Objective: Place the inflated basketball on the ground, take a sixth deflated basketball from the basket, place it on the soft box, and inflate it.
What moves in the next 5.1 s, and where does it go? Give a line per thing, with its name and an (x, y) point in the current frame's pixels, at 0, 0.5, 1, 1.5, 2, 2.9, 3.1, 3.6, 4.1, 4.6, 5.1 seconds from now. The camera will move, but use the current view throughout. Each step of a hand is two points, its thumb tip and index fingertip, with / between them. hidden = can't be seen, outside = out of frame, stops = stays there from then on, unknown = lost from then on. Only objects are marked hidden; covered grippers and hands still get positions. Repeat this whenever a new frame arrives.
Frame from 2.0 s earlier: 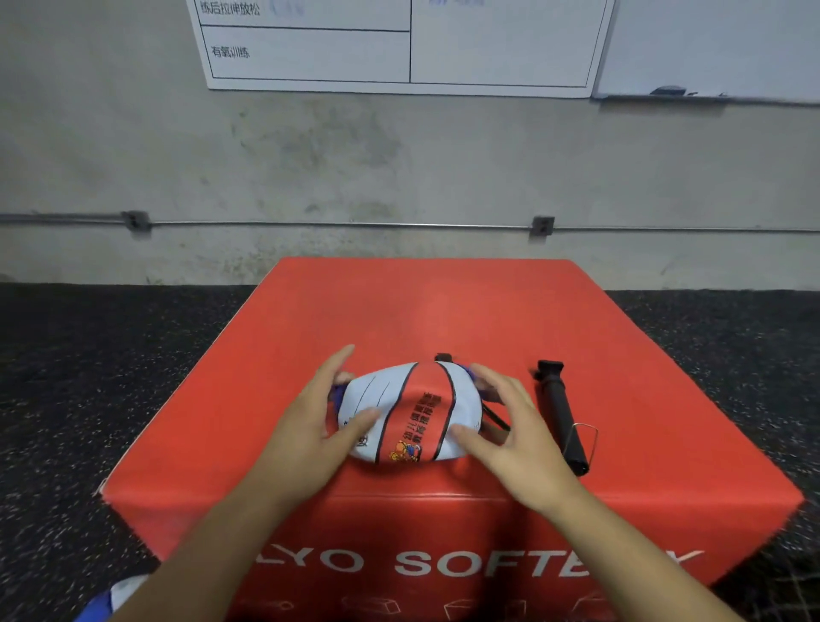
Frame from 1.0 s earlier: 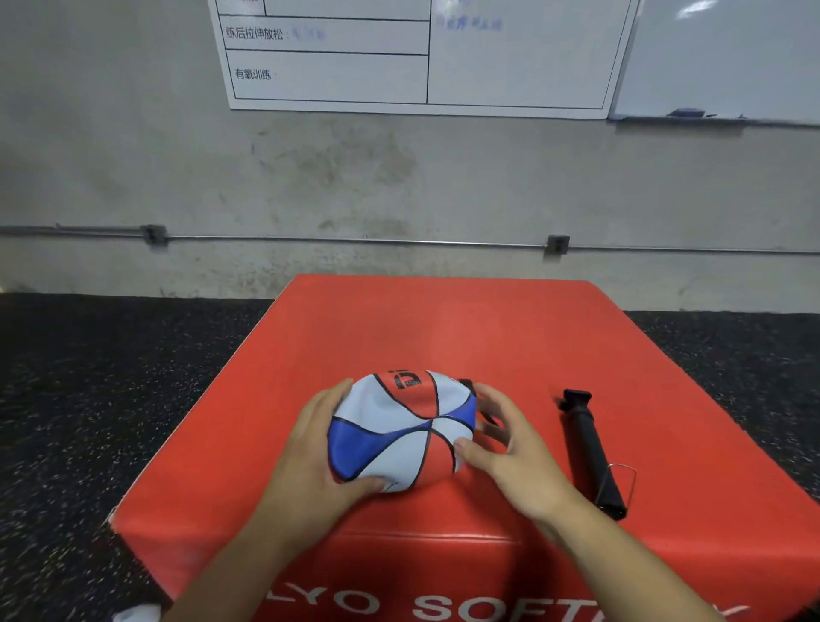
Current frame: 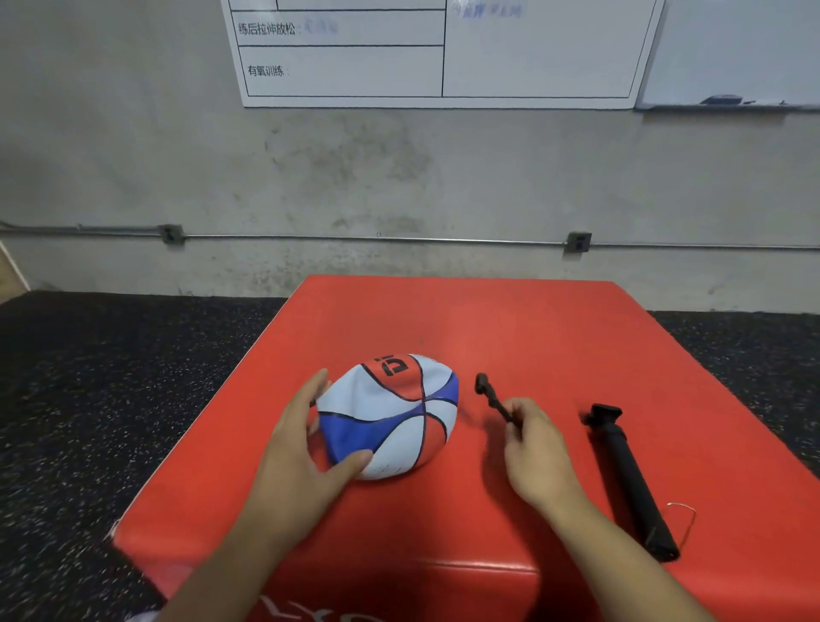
red, white and blue basketball: (388, 415) (425, 460) (424, 475) (440, 465) (478, 471) (473, 448) (474, 452) (462, 437) (461, 442) (459, 441) (453, 438)
black hand pump with hose: (633, 483) (635, 509) (695, 561) (683, 531) (679, 524) (700, 552) (710, 567) (712, 569) (715, 571) (572, 445) (565, 439)
left hand: (375, 459)/(330, 373) (399, 488)/(363, 379) (432, 532)/(381, 399) (445, 466)/(399, 376) (474, 477)/(438, 385) (483, 490)/(441, 385) (489, 498)/(446, 393) (490, 501)/(461, 391) (494, 504)/(474, 396) (494, 502)/(475, 396) (487, 498)/(470, 394)
right hand: (511, 434)/(495, 421) (514, 441)/(490, 444) (571, 421)/(543, 431) (544, 444)/(524, 412) (554, 436)/(544, 412) (565, 420)/(555, 400) (563, 420)/(554, 399) (555, 417)/(549, 384) (532, 425)/(521, 404) stops

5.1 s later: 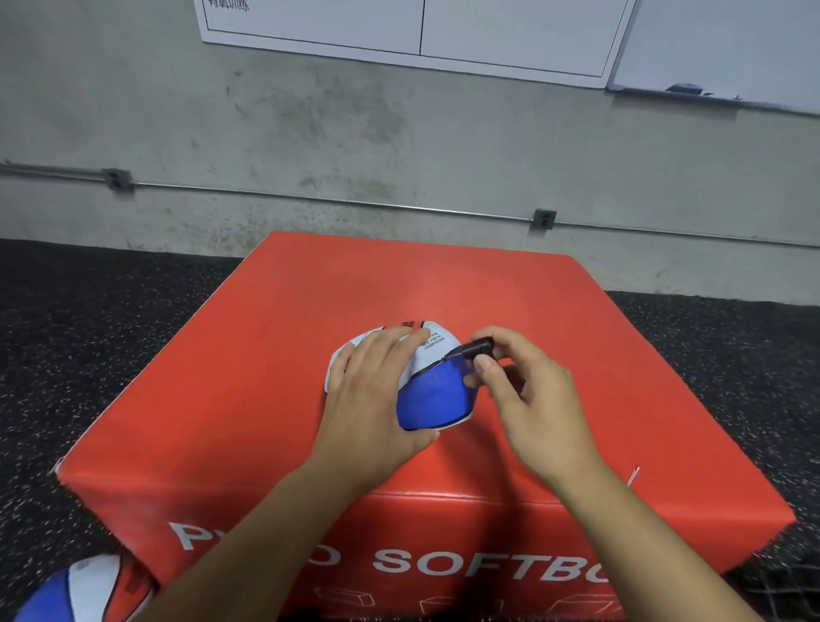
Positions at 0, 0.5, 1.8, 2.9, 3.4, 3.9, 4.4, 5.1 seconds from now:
red, white and blue basketball: (409, 376) (410, 376) (410, 380) (434, 375) (433, 369) (429, 361) (420, 369) (420, 369)
black hand pump with hose: (510, 375) (508, 374) (485, 371) (561, 442) (584, 418) (598, 403) (586, 424) (663, 417)
left hand: (436, 430)/(427, 336) (438, 431)/(429, 336) (442, 429)/(431, 338) (473, 425)/(466, 340) (486, 400)/(464, 330) (449, 395)/(440, 340) (565, 431)/(575, 360) (629, 429)/(660, 377)
right hand: (483, 359)/(470, 344) (484, 359)/(468, 346) (466, 366)/(453, 355) (536, 367)/(532, 351) (557, 406)/(559, 374) (568, 385)/(588, 363) (571, 407)/(581, 390) (688, 399)/(694, 351)

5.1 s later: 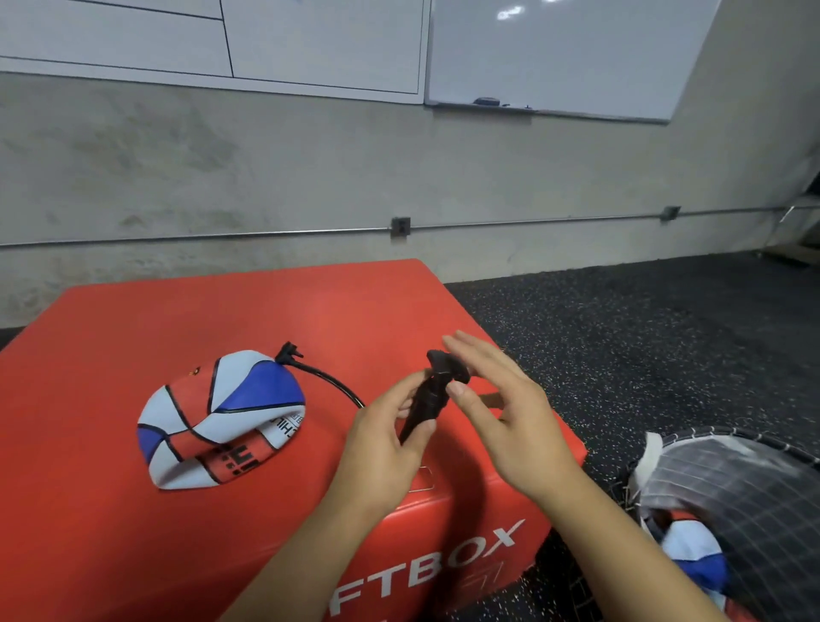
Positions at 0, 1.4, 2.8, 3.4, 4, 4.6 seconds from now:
black hand pump with hose: (424, 410) (448, 434) (438, 428) (447, 426) (420, 415) (442, 422)
left hand: (427, 423)/(437, 368) (454, 443)/(465, 390) (448, 437)/(454, 381) (446, 443)/(460, 387) (420, 428)/(425, 376) (433, 437)/(447, 384)
right hand: (454, 385)/(448, 341) (497, 404)/(488, 370) (480, 405)/(474, 367) (573, 332)/(577, 304) (452, 385)/(446, 351) (541, 330)/(534, 310)

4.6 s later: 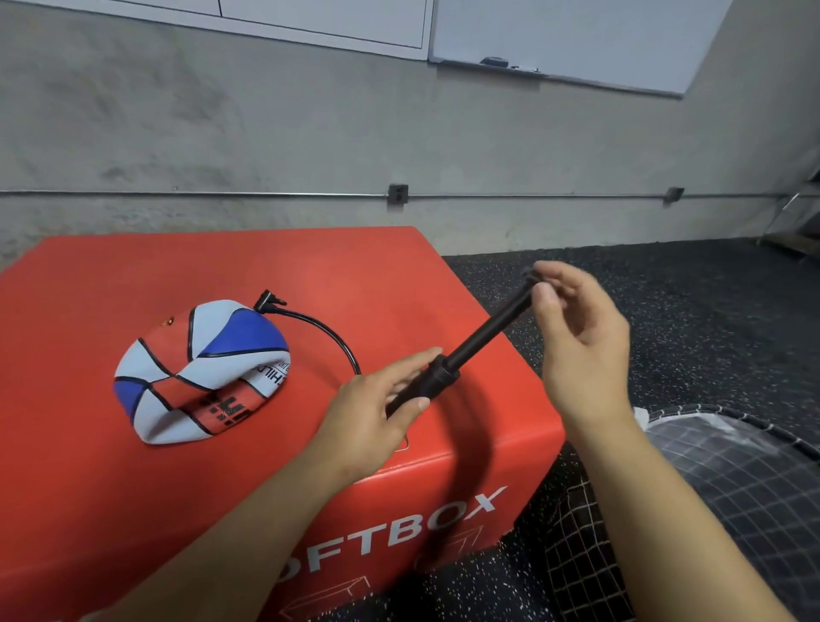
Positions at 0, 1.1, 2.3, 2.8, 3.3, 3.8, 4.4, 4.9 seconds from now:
left hand: (419, 400)/(436, 347) (420, 397)/(436, 345) (424, 402)/(439, 349) (431, 407)/(454, 356) (411, 398)/(425, 346) (413, 398)/(426, 347) (429, 405)/(448, 357) (420, 396)/(433, 346)
right hand: (537, 292)/(531, 271) (475, 353)/(466, 321) (474, 359)/(464, 334) (584, 303)/(582, 271) (487, 327)/(475, 294) (478, 344)/(463, 315) (546, 324)/(535, 292) (470, 352)/(458, 325)

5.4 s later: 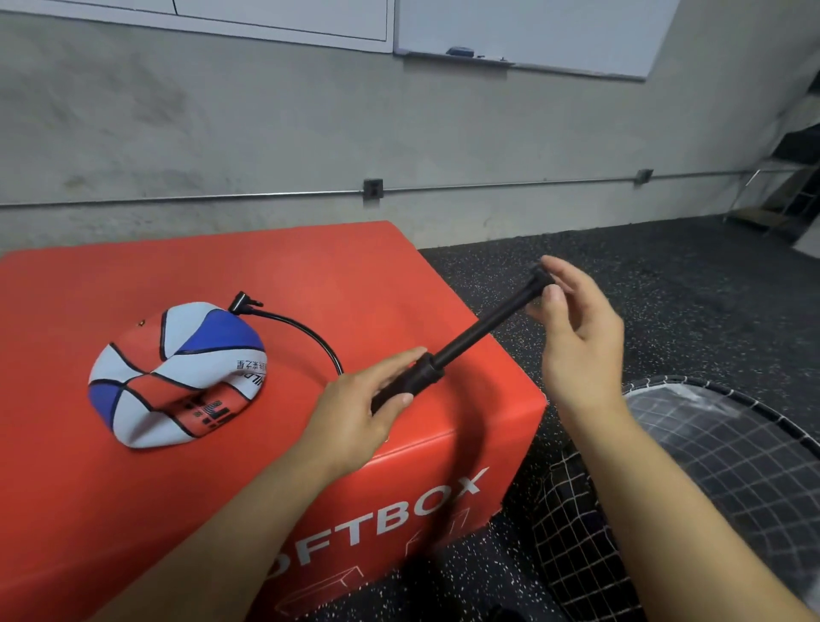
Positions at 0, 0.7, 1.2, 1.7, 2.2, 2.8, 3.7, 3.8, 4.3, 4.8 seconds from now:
black hand pump with hose: (418, 377) (391, 370) (417, 378) (405, 377) (401, 375) (421, 380) (407, 375) (412, 376) (409, 376) (382, 374)
left hand: (408, 396)/(425, 347) (388, 388)/(397, 338) (409, 398)/(426, 349) (396, 395)/(415, 345) (394, 392)/(410, 341) (412, 401)/(428, 352) (399, 399)/(416, 340) (402, 399)/(419, 341) (398, 401)/(415, 346) (382, 393)/(389, 336)
right hand: (551, 292)/(541, 263) (430, 340)/(416, 314) (546, 298)/(537, 266) (488, 317)/(477, 290) (444, 348)/(432, 318) (551, 307)/(545, 278) (465, 339)/(454, 308) (489, 323)/(480, 293) (528, 291)/(521, 262) (425, 341)/(410, 315)

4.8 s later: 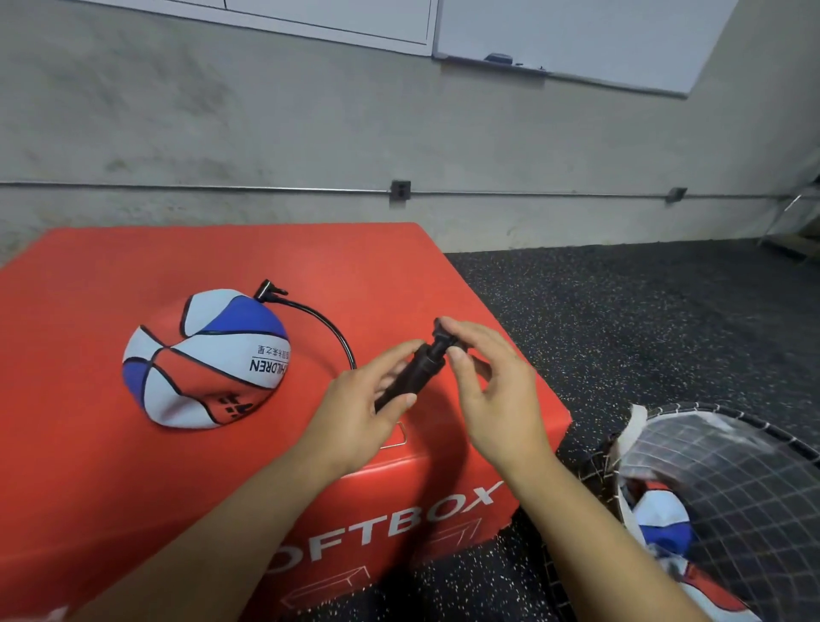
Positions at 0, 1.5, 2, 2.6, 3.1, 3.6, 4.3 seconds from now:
black hand pump with hose: (411, 377) (412, 376) (433, 384) (434, 381) (413, 373) (438, 382) (422, 377)
left hand: (409, 396)/(421, 339) (408, 395)/(420, 340) (423, 404)/(443, 350) (419, 404)/(439, 348) (407, 392)/(419, 338) (423, 404)/(446, 351) (412, 399)/(430, 346)
right hand: (458, 347)/(445, 320) (457, 345)/(444, 319) (516, 337)/(509, 309) (558, 308)/(550, 279) (452, 344)/(442, 318) (533, 330)/(528, 301) (508, 313)/(500, 286)

